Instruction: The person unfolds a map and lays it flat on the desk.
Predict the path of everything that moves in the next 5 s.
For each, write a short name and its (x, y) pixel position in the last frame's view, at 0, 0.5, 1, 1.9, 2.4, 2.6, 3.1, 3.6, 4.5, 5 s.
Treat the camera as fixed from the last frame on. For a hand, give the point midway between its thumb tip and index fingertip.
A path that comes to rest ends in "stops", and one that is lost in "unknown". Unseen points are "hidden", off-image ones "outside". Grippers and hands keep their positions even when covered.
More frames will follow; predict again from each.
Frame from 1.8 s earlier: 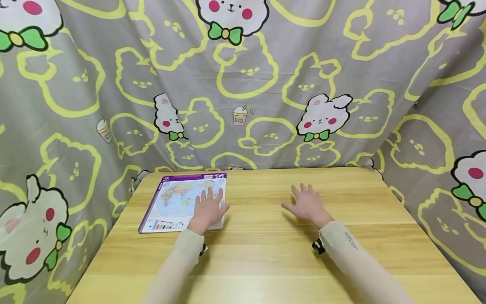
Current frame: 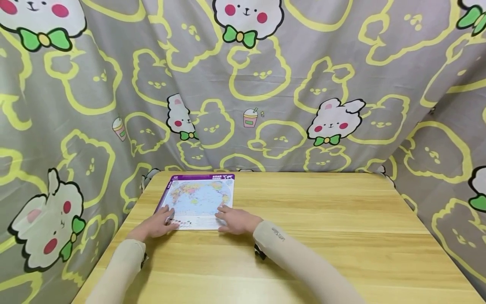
folding world map with purple border: (196, 201) (196, 201) (197, 201) (208, 203) (219, 205) (223, 205) (233, 205) (242, 205) (254, 206) (261, 207)
left hand: (174, 219) (171, 223) (172, 222) (184, 226) (194, 227) (198, 227) (208, 228) (217, 228) (233, 229) (240, 230)
right hand: (216, 224) (212, 226) (214, 229) (226, 231) unknown

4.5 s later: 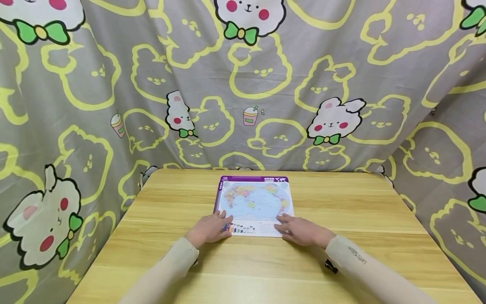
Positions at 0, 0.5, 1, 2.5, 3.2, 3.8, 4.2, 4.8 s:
folding world map with purple border: (254, 205) (261, 206) (266, 207) (272, 207) (270, 208) (268, 208) stops
left hand: (232, 228) (239, 229) (244, 230) unknown

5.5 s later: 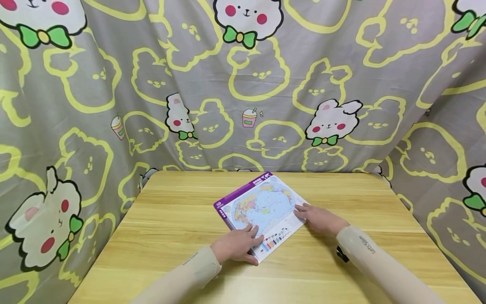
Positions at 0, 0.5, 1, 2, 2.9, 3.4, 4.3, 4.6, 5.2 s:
left hand: (263, 254) (265, 254) (268, 254) (274, 253) (256, 235) (238, 217) (236, 221) (236, 223) (237, 226)
right hand: (301, 216) (302, 214) (301, 211) (301, 207) (298, 213) (284, 230) (265, 254) (265, 255) (269, 254)

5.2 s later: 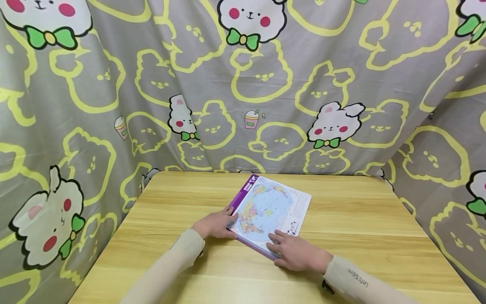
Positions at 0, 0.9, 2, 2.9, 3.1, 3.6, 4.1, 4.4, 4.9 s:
folding world map with purple border: (267, 215) (267, 212) (266, 211) (266, 210) (266, 209) (264, 206) stops
left hand: (238, 227) (238, 230) (240, 234) (241, 236) (242, 235) (242, 232) (242, 230) (239, 228) (232, 228)
right hand: (270, 256) (276, 253) (284, 248) (288, 243) (288, 241) (287, 235) stops

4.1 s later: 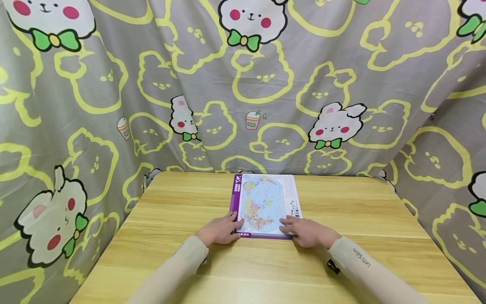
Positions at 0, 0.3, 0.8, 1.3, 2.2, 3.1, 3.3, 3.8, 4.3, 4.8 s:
right hand: (287, 234) (287, 234) (286, 234) (265, 231) (242, 232) (241, 230) (242, 228) (246, 219) (253, 214) (263, 209)

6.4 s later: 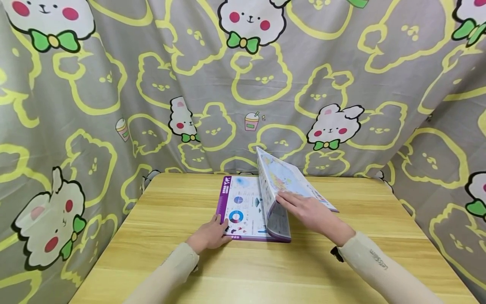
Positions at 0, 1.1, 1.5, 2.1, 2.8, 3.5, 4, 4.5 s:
left hand: (229, 231) (217, 231) (214, 230) (208, 230) (202, 229) (199, 229) stops
right hand: (284, 204) (297, 201) (305, 200) (315, 201) (325, 204) (330, 207) (333, 211) (333, 216)

